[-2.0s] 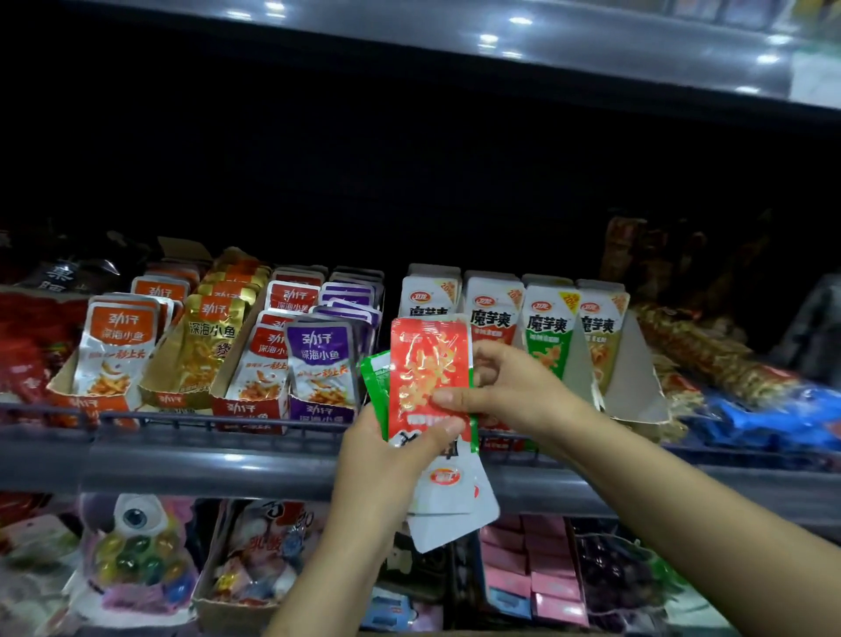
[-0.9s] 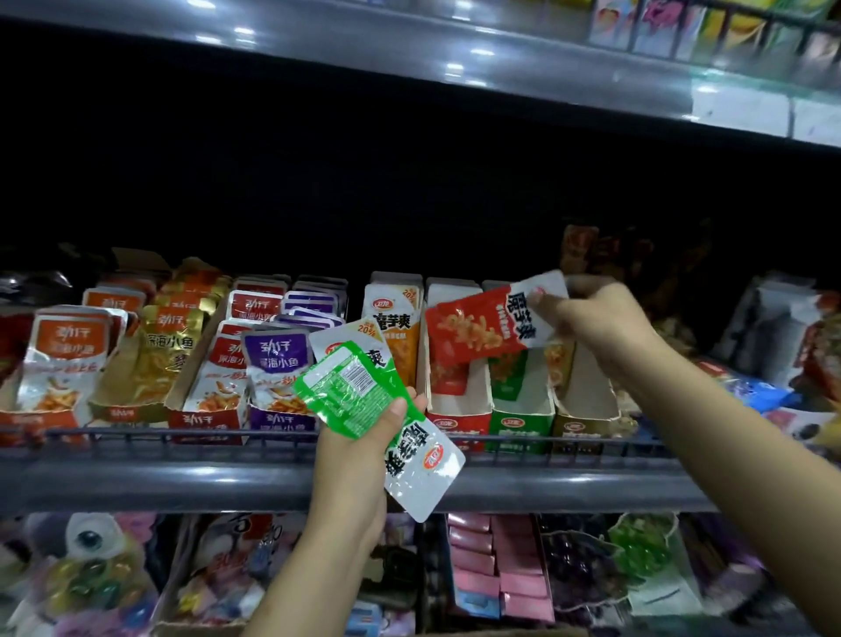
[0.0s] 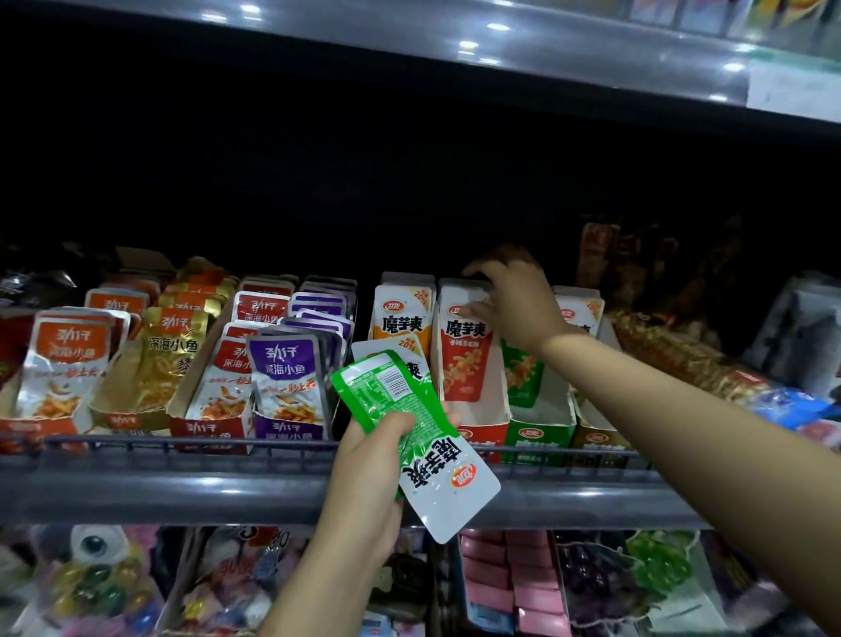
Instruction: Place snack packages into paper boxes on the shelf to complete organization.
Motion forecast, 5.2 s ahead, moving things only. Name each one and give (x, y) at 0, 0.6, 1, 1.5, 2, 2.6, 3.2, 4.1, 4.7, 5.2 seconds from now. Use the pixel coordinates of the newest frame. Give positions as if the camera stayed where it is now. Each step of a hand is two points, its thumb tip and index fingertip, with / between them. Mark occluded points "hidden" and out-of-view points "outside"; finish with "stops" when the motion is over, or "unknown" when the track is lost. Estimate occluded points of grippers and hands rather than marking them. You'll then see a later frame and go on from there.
green konjac snack packet: (415, 440) (466, 454) (531, 430) (477, 449) (525, 491) (547, 490) (540, 335) (520, 355) (530, 377) (530, 377)
green konjac snack packet: (397, 357) (412, 411) (474, 467) (489, 494) (499, 443) (549, 491) (542, 335) (522, 355) hidden hidden
left hand: (415, 418)/(422, 394) (473, 439)/(451, 401) (478, 429)/(484, 417) (487, 432)/(497, 432) (490, 455)/(509, 453) (554, 517)/(558, 473) (538, 463)/(517, 414) (535, 467)/(527, 414) (523, 626)/(526, 581) outside
right hand: (461, 303)/(467, 267) (484, 497)/(485, 407) (583, 434)/(584, 433) (547, 493)/(525, 466) (588, 480)/(588, 404) (560, 473)/(568, 422) (538, 313)/(560, 270) (531, 329)/(531, 289) (576, 601)/(560, 561) outside

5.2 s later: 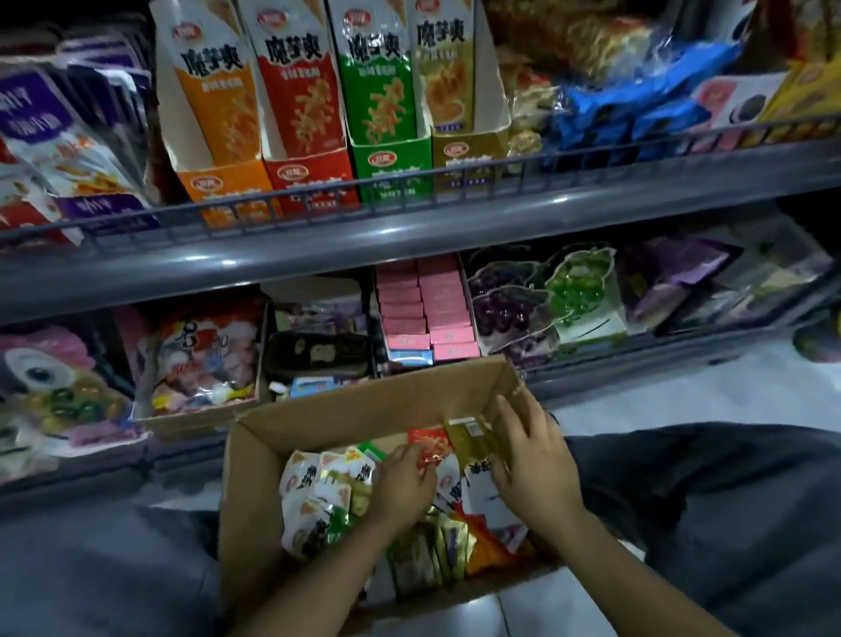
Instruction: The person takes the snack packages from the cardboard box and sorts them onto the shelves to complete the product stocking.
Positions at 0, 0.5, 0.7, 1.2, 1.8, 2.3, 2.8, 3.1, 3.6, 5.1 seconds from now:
bunch of red konjac snack packets: (435, 460) (436, 451) (451, 436) (447, 439) (395, 435) (433, 456) (476, 367) (472, 336) (388, 375) (460, 377)
gold konjac snack packet: (476, 462) (476, 462) (476, 462) (483, 454) (431, 425) (365, 381) (323, 374) (325, 392) (354, 393) (336, 370)
orange konjac snack packet: hidden hidden hidden hidden hidden (454, 495) (456, 332) hidden hidden (388, 420)
left hand: (433, 462)/(428, 439) (442, 437)/(432, 439) (478, 441)/(473, 438) (474, 459)/(458, 460) (424, 438)/(414, 427) (367, 398)/(375, 401) (337, 395)/(351, 386) (341, 411)/(351, 390) (378, 404)/(386, 375) (381, 449)/(391, 402)
right hand: (490, 459)/(498, 398) (506, 444)/(513, 392) (510, 442)/(513, 393) (510, 439)/(515, 393) (500, 435)/(512, 395) (437, 436)/(437, 415) (513, 349)/(509, 345) (520, 331)/(505, 332) (431, 371)/(396, 358) (496, 317)/(487, 301)

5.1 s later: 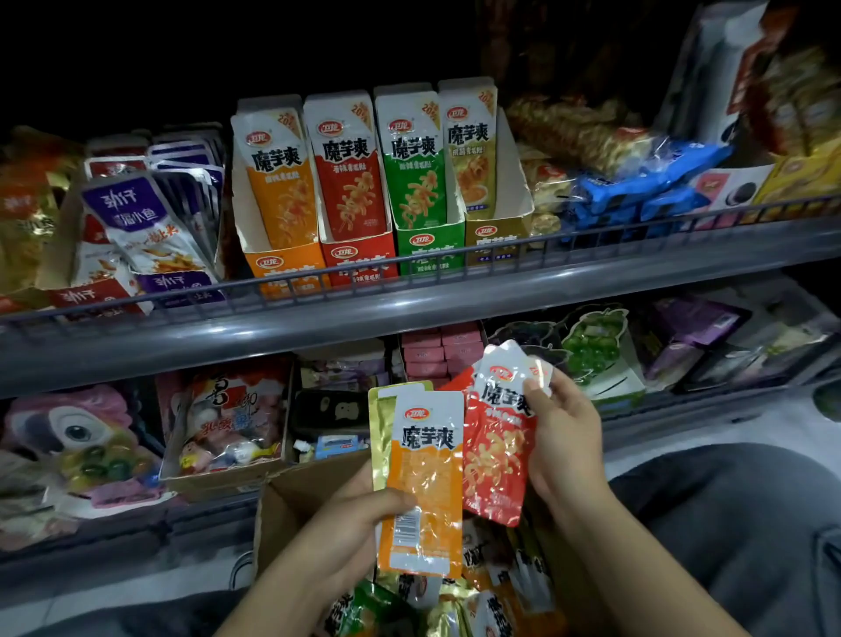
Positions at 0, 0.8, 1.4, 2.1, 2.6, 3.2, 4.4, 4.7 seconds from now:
bunch of red konjac snack packets: (499, 440) (462, 463) (480, 408) (428, 276) (358, 135) (348, 161) (296, 140) (296, 140)
gold konjac snack packet: (382, 433) (394, 425) (368, 397) (310, 245) (170, 174) (164, 186) (197, 205) (213, 196)
orange konjac snack packet: (426, 482) (409, 464) (415, 434) (350, 291) (235, 221) (238, 238) (269, 216) (304, 193)
left hand: (420, 512)/(428, 464) (443, 485)/(438, 450) (433, 436)/(425, 413) (399, 331)/(370, 289) (281, 229)/(255, 201) (258, 242)/(257, 210) (246, 212)/(248, 191) (223, 186)/(248, 169)
right hand: (527, 380)/(517, 365) (470, 398)/(483, 357) (475, 381)/(479, 387) (406, 248)/(430, 231) (346, 99)/(364, 81) (336, 139)/(347, 97) (314, 129)/(285, 118) (272, 98)/(311, 102)

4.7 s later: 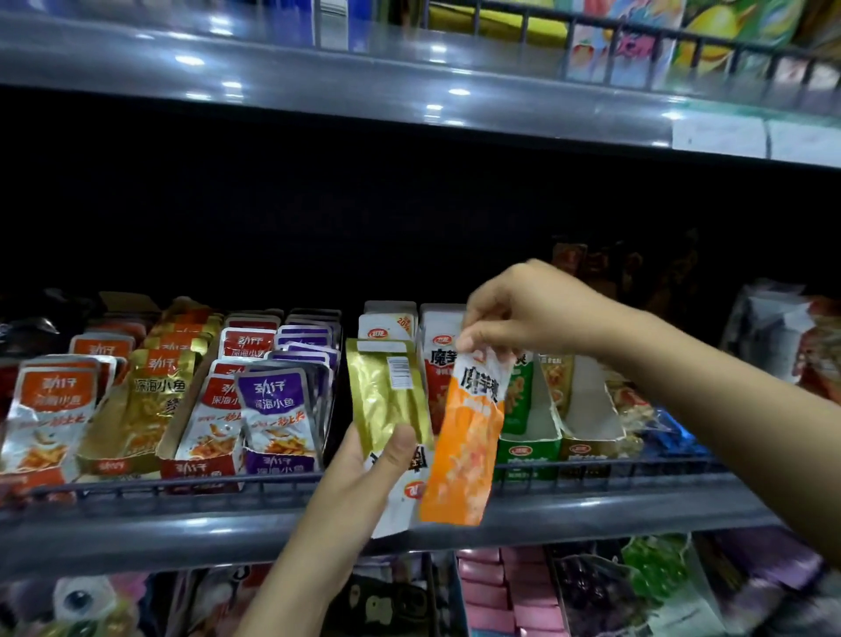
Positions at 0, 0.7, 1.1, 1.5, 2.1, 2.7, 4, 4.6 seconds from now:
gold konjac snack packet: (390, 427) (335, 426) (348, 431) (374, 432) (460, 432) (541, 404) (552, 370) (563, 373)
orange konjac snack packet: (468, 433) (397, 341) (386, 371) stops
left hand: (416, 432)/(412, 397) (362, 435)/(351, 415) (362, 429)/(363, 415) (391, 433)/(388, 416) (482, 470)/(468, 406) (525, 424)/(531, 436) (574, 485)/(571, 435) (543, 601)/(545, 560)
right hand: (446, 346)/(471, 349) (406, 299)/(407, 277) (390, 330)/(393, 314) (382, 330)/(376, 314) (513, 485)/(486, 457) (575, 337)/(570, 335) (565, 344)/(562, 312) (597, 565)/(586, 544)

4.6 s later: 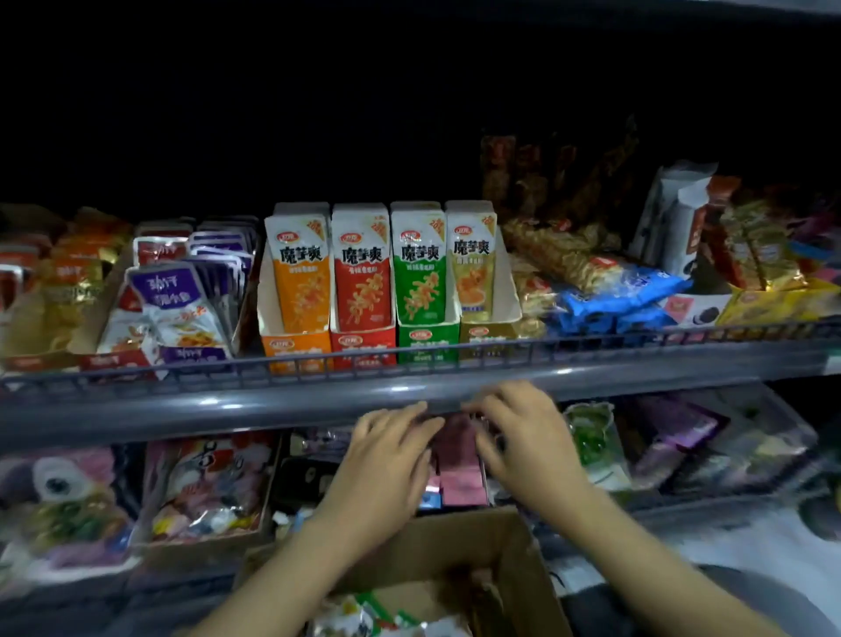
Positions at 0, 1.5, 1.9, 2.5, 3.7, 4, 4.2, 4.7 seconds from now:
pair of gold konjac snack packets: hidden outside outside (448, 577) (438, 529) (435, 529) (428, 529) (390, 509)
orange konjac snack packet: hidden hidden hidden (411, 620) (375, 517) (366, 514) (361, 505) (337, 505)
pair of orange konjac snack packets: hidden hidden hidden (402, 603) (350, 594) (351, 590) (352, 593) (341, 571)
left hand: (427, 454)/(439, 425) outside/(494, 636) outside/(481, 634) (433, 567)/(424, 559) (392, 572)/(391, 538) (385, 555)/(392, 542) (388, 555)/(389, 535) (374, 535)/(379, 523)
right hand: (478, 425)/(471, 409) (521, 629)/(504, 595) (525, 627)/(508, 593) (468, 586)/(486, 535) (443, 539)/(441, 510) (437, 535)/(439, 503) (431, 532)/(432, 500) (410, 550)/(402, 523)

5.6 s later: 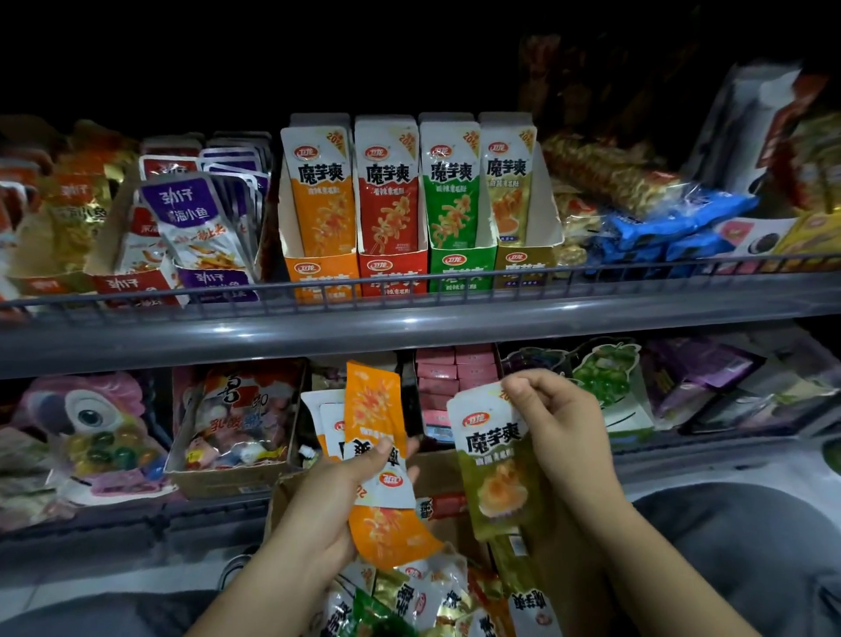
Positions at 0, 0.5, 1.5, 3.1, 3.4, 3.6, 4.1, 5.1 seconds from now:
pair of gold konjac snack packets: (495, 460) (475, 473) (543, 296) (491, 137) (467, 74) stops
orange konjac snack packet: (378, 435) (415, 436) (439, 320) hidden (422, 208) (434, 195) (502, 175) (449, 263)
pair of orange konjac snack packets: (368, 486) (400, 498) (418, 389) hidden (409, 266) (408, 268) (387, 248) (406, 260)
left hand: (400, 449)/(402, 429) (446, 482)/(434, 447) (468, 350)/(466, 324) unknown
right hand: (506, 378)/(497, 390) (480, 370)/(472, 366) (501, 268)/(511, 241) (506, 151)/(505, 117) (483, 131)/(484, 125) (428, 205)/(435, 214) (509, 196)/(504, 178) (444, 239)/(450, 196)

